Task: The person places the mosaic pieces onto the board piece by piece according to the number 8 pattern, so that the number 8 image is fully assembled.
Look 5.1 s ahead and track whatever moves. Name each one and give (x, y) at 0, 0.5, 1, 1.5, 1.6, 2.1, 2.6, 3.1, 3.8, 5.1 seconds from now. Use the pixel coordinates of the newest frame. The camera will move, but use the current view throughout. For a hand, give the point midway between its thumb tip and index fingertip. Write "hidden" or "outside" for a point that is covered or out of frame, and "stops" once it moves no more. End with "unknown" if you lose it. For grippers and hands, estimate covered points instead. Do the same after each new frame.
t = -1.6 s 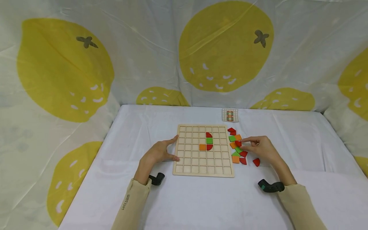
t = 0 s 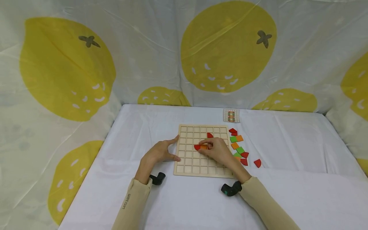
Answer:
green square tile: (233, 139) (233, 139) (233, 139) (233, 139) (233, 139) (233, 139) (233, 139) (236, 141) (227, 139) (199, 141)
right hand: (194, 149) (194, 147) (196, 147) (218, 143) (223, 143) (236, 140) (232, 140) (234, 142) (225, 142) (196, 141)

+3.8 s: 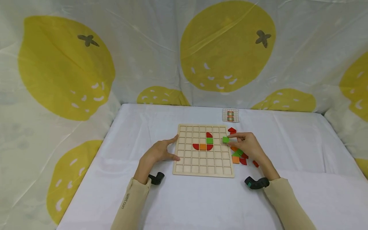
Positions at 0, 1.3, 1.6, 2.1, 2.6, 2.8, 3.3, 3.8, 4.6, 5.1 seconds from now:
green square tile: (226, 139) (198, 141) stops
right hand: (224, 141) (195, 141) (194, 140) (193, 140) (196, 139) (202, 138) (223, 137) (229, 132) (232, 133) (229, 136)

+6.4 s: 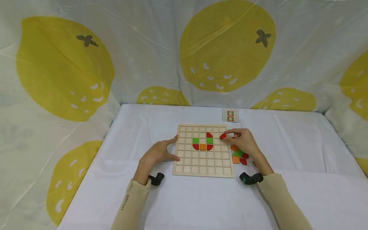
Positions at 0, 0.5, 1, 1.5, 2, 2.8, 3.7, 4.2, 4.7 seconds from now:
red quarter-circle tile: (223, 136) (203, 135) (196, 135) stops
right hand: (220, 136) (199, 135) (193, 134) (192, 134) (192, 134) (210, 133) (239, 138) (240, 137) (242, 137)

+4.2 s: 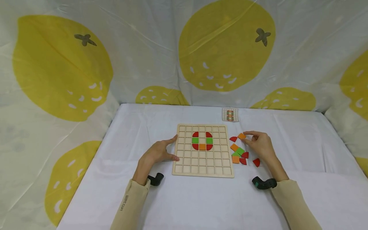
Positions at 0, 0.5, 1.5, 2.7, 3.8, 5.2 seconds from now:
orange square tile: (241, 136) (242, 135) (220, 133) (202, 134) stops
right hand: (240, 137) (242, 137) (216, 134) (199, 134) (219, 135) (233, 141)

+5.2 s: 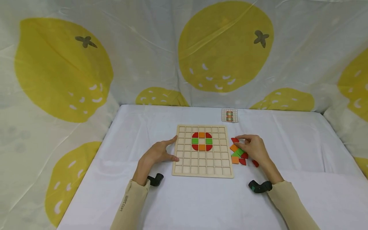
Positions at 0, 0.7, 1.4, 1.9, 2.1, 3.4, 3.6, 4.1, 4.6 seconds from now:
red quarter-circle tile: (235, 140) (233, 140) (215, 150) (210, 154) stops
right hand: (232, 142) (229, 142) (211, 152) (206, 156) (205, 156) (219, 150) (226, 148) (232, 148) (230, 148)

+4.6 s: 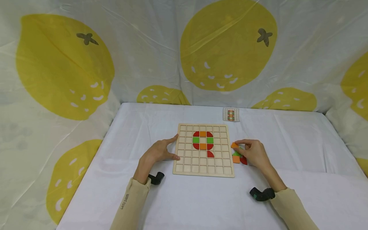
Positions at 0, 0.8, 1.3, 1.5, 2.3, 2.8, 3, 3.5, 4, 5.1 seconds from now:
orange square tile: (235, 145) (234, 144) (234, 143) (230, 144) (209, 150) (205, 153) stops
right hand: (232, 147) (233, 147) (233, 144) (228, 145) (207, 151) (202, 154) (201, 154) (201, 154) (200, 154) (233, 151)

